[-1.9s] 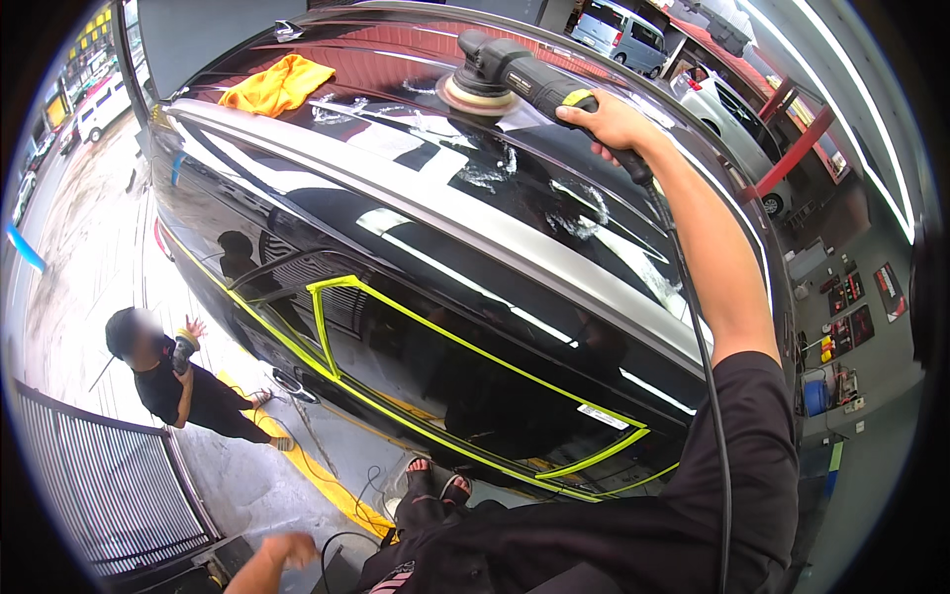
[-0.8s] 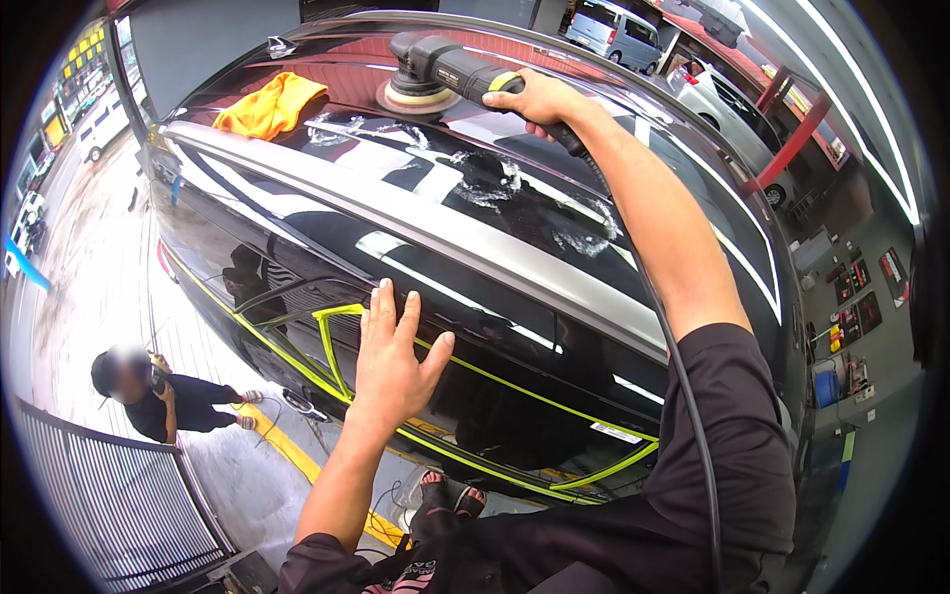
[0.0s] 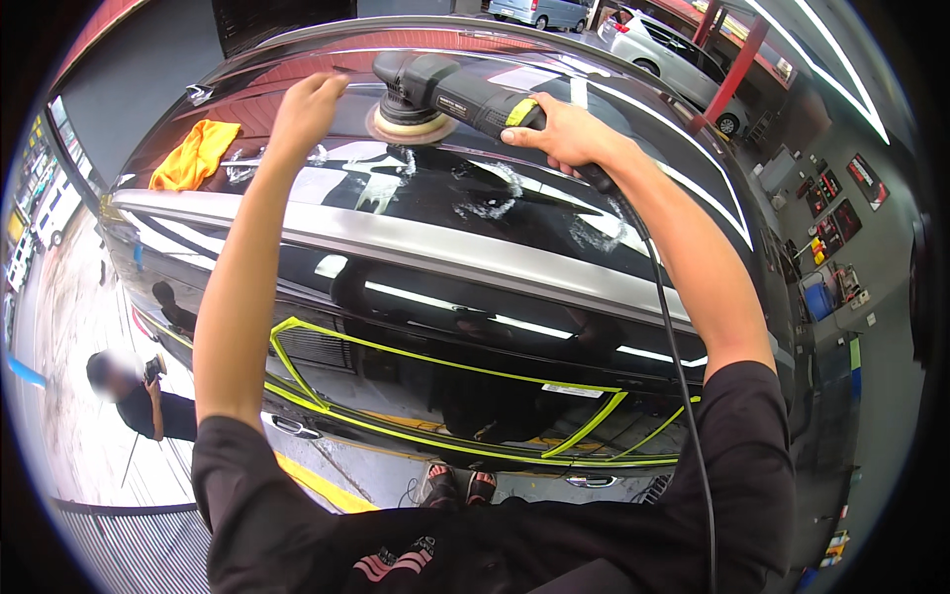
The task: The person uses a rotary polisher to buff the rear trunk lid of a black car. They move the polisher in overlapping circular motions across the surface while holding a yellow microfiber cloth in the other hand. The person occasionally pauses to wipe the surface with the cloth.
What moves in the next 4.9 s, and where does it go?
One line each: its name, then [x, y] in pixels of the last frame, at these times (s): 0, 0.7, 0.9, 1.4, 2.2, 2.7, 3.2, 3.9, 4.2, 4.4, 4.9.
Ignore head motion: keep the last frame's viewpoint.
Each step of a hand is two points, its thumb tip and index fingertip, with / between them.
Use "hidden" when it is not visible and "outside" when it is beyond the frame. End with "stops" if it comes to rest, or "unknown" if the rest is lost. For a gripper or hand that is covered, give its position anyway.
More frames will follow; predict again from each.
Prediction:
black and gray corded rotary polisher: [460, 99] [575, 136] [611, 150] [664, 175] [688, 221] [681, 242] [666, 241] [619, 221] [573, 200] [533, 187] [419, 154]
left hand: [340, 78]/[342, 84] [513, 61]/[503, 69] [551, 69]/[537, 70] [608, 91]/[595, 88] [659, 139]/[645, 137] [646, 157]/[630, 151] [624, 158]/[608, 150] [553, 134]/[540, 127] [504, 121]/[494, 117] [462, 113]/[454, 109] [347, 101]/[342, 101]
right hand: [503, 135]/[532, 109] [624, 192]/[641, 155] [666, 218]/[668, 177] [730, 277]/[728, 263] [739, 332]/[745, 323] [735, 355]/[743, 343] [727, 360]/[733, 335] [697, 327]/[706, 307] [674, 293]/[686, 292] [643, 275]/[660, 276] [529, 218]/[556, 210]

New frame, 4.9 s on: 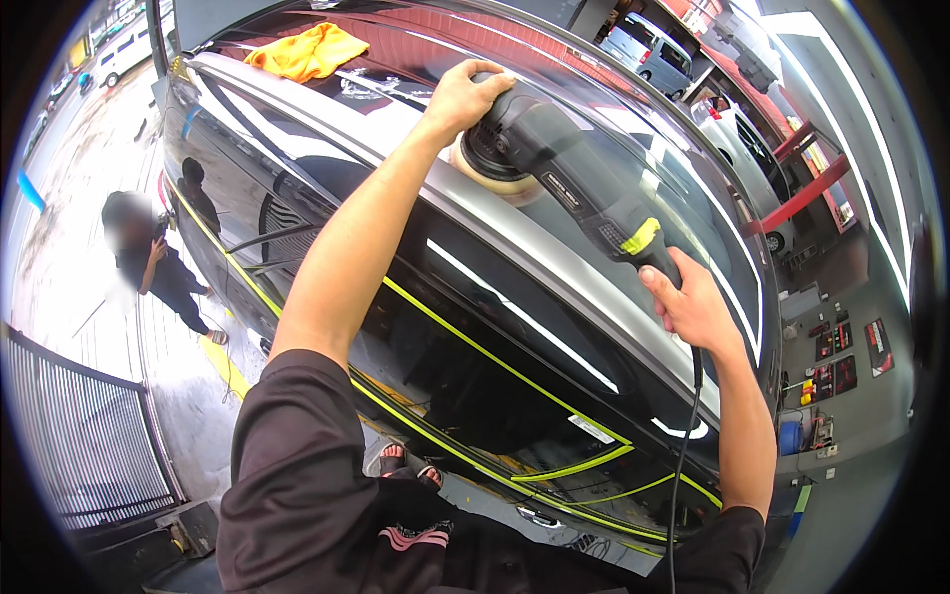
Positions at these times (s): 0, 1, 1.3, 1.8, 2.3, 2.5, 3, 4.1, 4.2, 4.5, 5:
black and gray corded rotary polisher: [566, 163] [480, 107] [451, 92] [406, 67] [444, 77] [472, 93] [527, 122] [515, 100] [527, 99] [647, 168] [746, 288]
left hand: [515, 78]/[502, 74] [318, 56]/[307, 58] [312, 53]/[304, 54] [307, 54]/[301, 56] [306, 54]/[300, 56] [306, 53]/[299, 55] [308, 55]/[301, 57] [297, 56]/[292, 58] [290, 51]/[286, 53] [297, 37]/[289, 40] unknown
right hand: [642, 270]/[655, 271] [564, 182]/[594, 189] [531, 151]/[567, 154] [474, 114]/[513, 124] [508, 137]/[546, 144] [538, 159]/[569, 167] [594, 209]/[620, 212] [574, 170]/[607, 187] [588, 178]/[621, 192] [696, 270]/[707, 302] [758, 389]/[746, 408]

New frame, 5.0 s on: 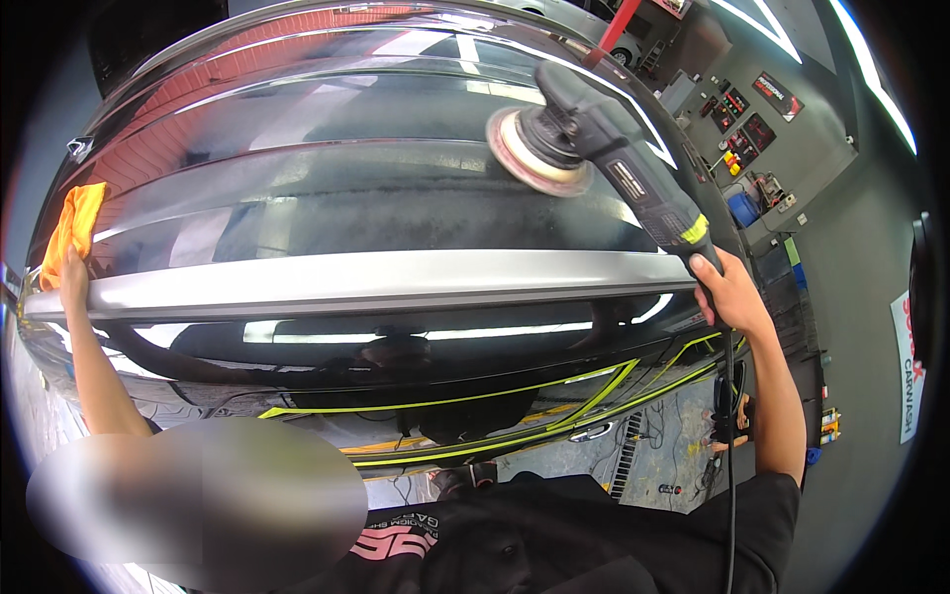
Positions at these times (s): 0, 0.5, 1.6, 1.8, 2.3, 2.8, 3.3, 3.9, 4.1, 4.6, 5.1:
black and gray corded rotary polisher: [619, 159] [641, 150] [343, 100] [290, 105] [215, 126] [190, 132] [339, 86] [589, 113] [629, 126] [574, 98] [388, 67]
right hand: [692, 254]/[691, 272] [700, 242]/[702, 264] [449, 138]/[482, 148] [390, 133]/[436, 140] [285, 137]/[331, 131] [256, 136]/[297, 130] [427, 123]/[466, 136] [652, 186]/[662, 213] [678, 189]/[687, 216] [640, 165]/[653, 188] [465, 110]/[498, 124]

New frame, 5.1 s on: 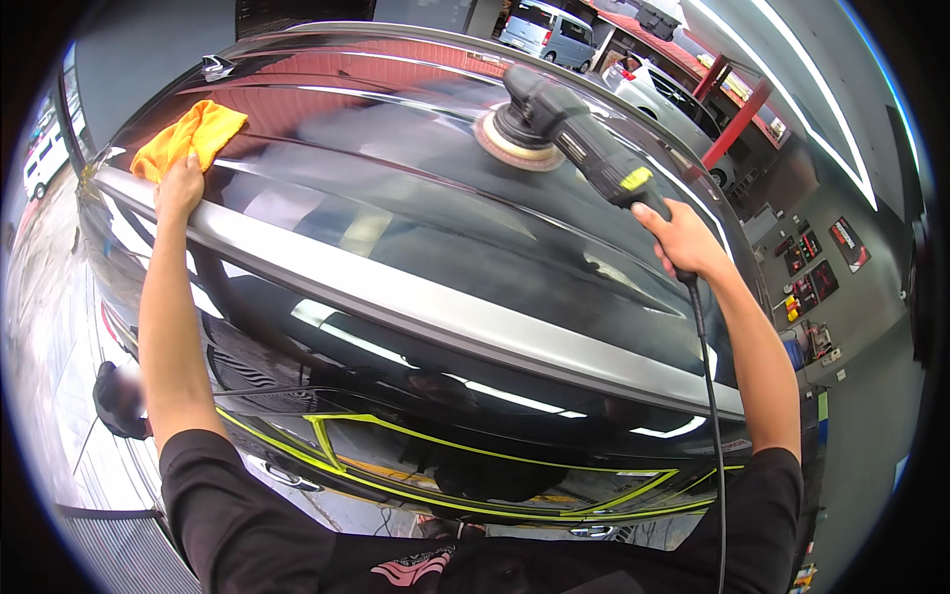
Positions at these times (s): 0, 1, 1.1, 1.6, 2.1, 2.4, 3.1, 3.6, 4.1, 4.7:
black and gray corded rotary polisher: [580, 137] [409, 66] [408, 63] [495, 77] [637, 150] [696, 195] [713, 201] [666, 155] [587, 105] [482, 62]
right hand: [636, 207]/[652, 228] [434, 109]/[469, 136] [438, 100]/[471, 129] [516, 110]/[542, 150] [662, 199]/[676, 234] [718, 248]/[723, 279] [731, 246]/[738, 277] [693, 199]/[705, 228] [624, 147]/[645, 177] [521, 92]/[551, 119]

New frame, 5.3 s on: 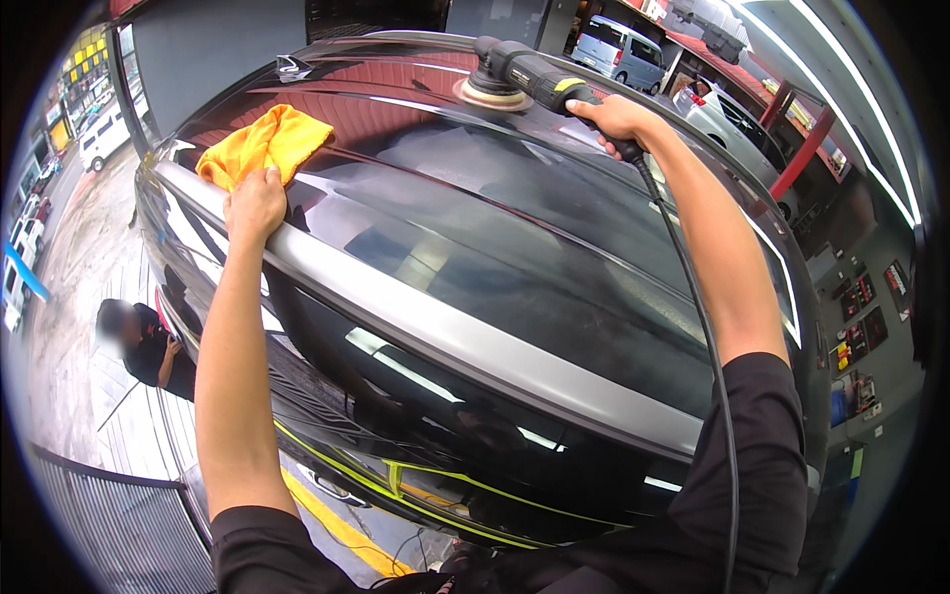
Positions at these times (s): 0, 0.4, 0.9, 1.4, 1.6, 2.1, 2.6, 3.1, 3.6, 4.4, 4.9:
black and gray corded rotary polisher: [534, 76] [529, 74] [566, 84] [600, 100] [610, 106] [632, 117] [651, 127] [674, 142] [687, 150] [716, 172] [733, 186]
left hand: [272, 168]/[266, 178] [272, 169]/[265, 177] [270, 170]/[261, 177] [268, 170]/[259, 177] [267, 170]/[258, 176] [265, 169]/[256, 176] [262, 169]/[256, 175] [261, 169]/[254, 176] [259, 167]/[253, 174] [255, 168]/[250, 170] [251, 167]/[246, 171]
right hand: [567, 105]/[596, 130] [559, 98]/[584, 121] [598, 112]/[625, 142] [632, 134]/[657, 164] [642, 141]/[668, 174] [664, 155]/[686, 188] [683, 169]/[704, 203] [703, 187]/[721, 217] [715, 197]/[734, 233] [738, 218]/[752, 253] [752, 234]/[763, 264]

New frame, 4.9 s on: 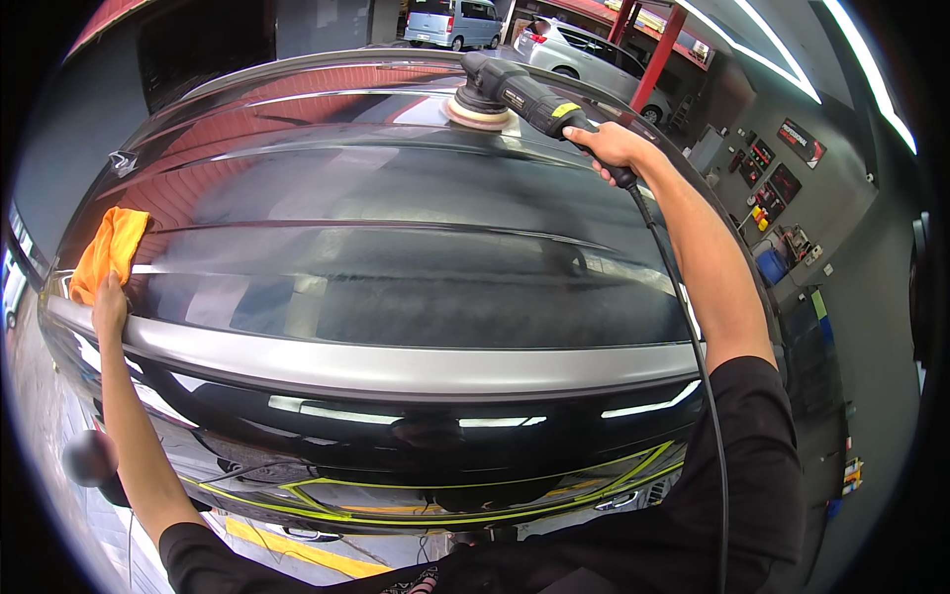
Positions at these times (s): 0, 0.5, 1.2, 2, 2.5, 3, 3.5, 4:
black and gray corded rotary polisher: [525, 95] [543, 101] [562, 110] [588, 125] [605, 134] [619, 145] [621, 143] [604, 136]
right hand: [565, 132]/[593, 157] [581, 139]/[609, 165] [599, 147]/[627, 176] [621, 161]/[644, 191] [636, 172]/[657, 202] [650, 186]/[667, 214] [653, 187]/[670, 214] [642, 182]/[661, 207]

